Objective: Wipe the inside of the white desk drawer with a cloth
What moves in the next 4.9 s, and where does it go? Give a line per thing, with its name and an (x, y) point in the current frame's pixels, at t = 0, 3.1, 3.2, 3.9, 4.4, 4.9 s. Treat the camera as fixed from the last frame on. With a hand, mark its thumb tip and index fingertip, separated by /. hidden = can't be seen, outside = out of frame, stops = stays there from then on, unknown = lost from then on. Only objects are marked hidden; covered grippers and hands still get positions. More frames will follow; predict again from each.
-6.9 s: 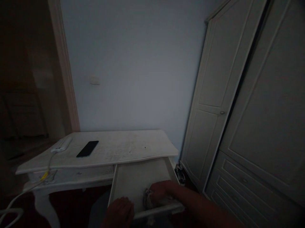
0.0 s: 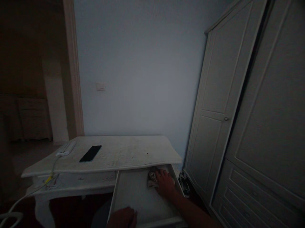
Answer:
patterned cleaning cloth: (155, 178) (123, 194) (123, 201) (152, 178) (124, 184) (120, 210)
right hand: (157, 188)/(155, 173) (124, 205)/(124, 196) (127, 212)/(126, 204) (150, 176)/(150, 171) (121, 194)/(123, 184) (128, 220)/(125, 217)

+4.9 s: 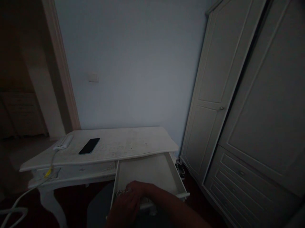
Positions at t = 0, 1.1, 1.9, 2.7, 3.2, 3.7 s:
patterned cleaning cloth: (122, 193) (155, 171) hidden (142, 168) (126, 191) hidden
right hand: (130, 201)/(127, 199) (156, 171)/(154, 164) unknown

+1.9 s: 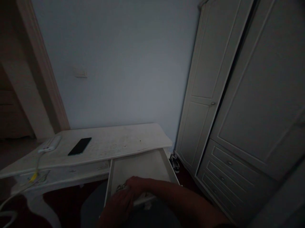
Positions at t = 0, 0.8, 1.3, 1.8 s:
patterned cleaning cloth: hidden (136, 165) (121, 189) hidden

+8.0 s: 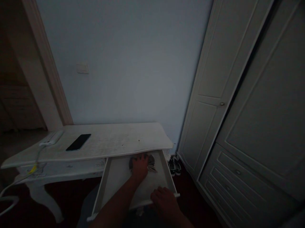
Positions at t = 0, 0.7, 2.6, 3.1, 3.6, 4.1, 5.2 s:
patterned cleaning cloth: (145, 163) (125, 173) (147, 190) (123, 186) (127, 174) (126, 169) (123, 166)
left hand: (146, 166)/(148, 157) (119, 178)/(125, 166) (145, 201)/(146, 193) (117, 185)/(127, 170) (121, 183)/(127, 165) (123, 171)/(125, 162) (115, 173)/(122, 162)

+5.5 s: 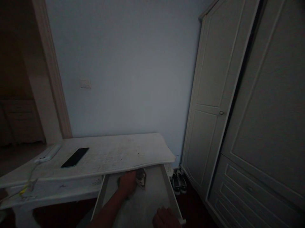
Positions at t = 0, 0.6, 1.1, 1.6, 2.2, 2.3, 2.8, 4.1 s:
patterned cleaning cloth: (138, 179) (134, 218) (144, 179) (139, 217) (125, 185) (130, 181) (153, 212) (153, 209)
left hand: (135, 181)/(137, 174) outside/(137, 217) (141, 183)/(145, 174) outside/(135, 221) (120, 187)/(126, 175) (126, 184)/(131, 173) (150, 223)/(153, 211) (152, 216)/(157, 199)
right hand: (153, 215)/(154, 217) outside/(155, 222) (151, 222)/(156, 219) outside/(155, 219) outside/(155, 221) outside/(155, 223) outside/(153, 219) outside/(152, 224)

